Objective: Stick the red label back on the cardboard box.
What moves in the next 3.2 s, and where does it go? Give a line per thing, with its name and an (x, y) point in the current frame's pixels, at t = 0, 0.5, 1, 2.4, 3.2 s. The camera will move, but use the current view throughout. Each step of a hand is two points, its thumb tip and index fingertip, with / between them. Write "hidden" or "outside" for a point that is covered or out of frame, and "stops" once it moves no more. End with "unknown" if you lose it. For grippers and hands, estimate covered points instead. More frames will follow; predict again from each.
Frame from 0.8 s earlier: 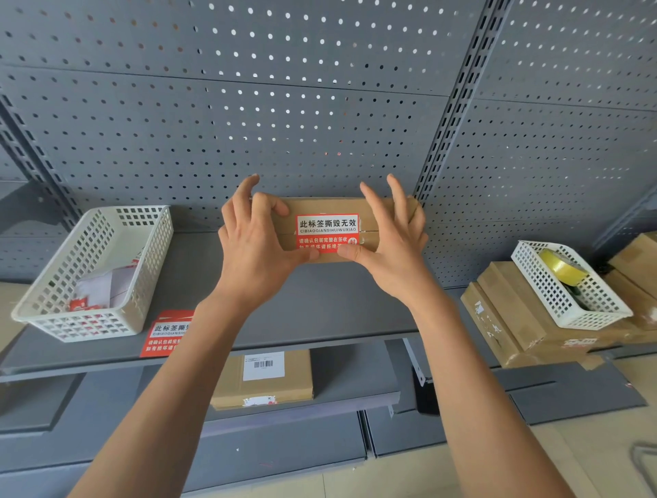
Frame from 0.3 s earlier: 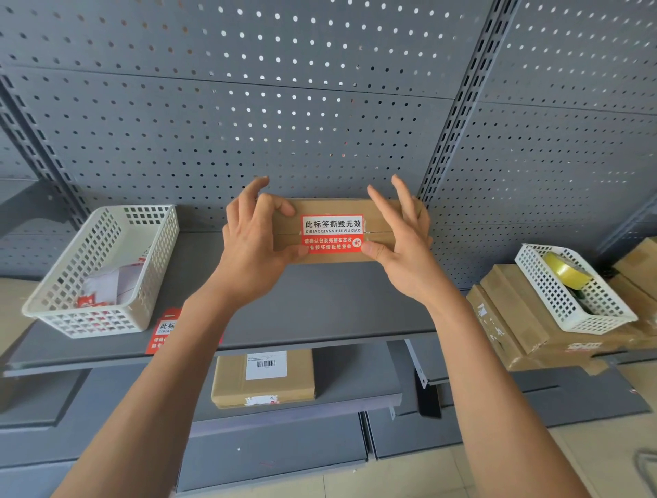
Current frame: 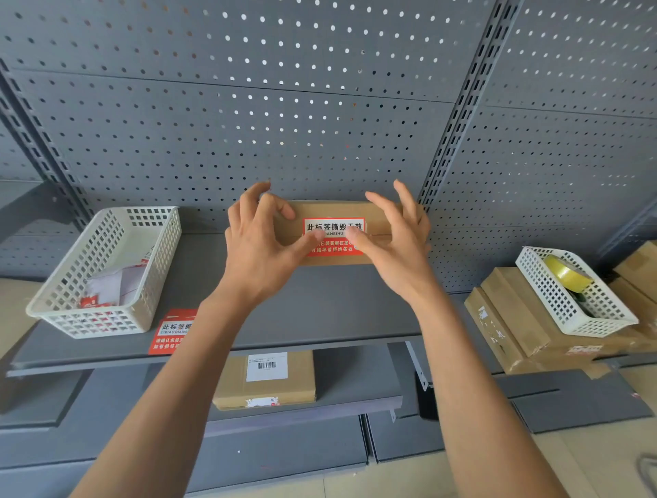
cardboard box with red and white label: (338, 232) (339, 231) (339, 231) (337, 232) (324, 251)
left hand: (322, 233)/(290, 219) (322, 228)/(289, 216) (302, 224)/(291, 217) (310, 256)/(290, 217) (303, 296)/(286, 260)
right hand: (348, 229)/(365, 195) (340, 228)/(366, 193) (363, 223)/(365, 193) (356, 246)/(367, 190) (362, 290)/(360, 231)

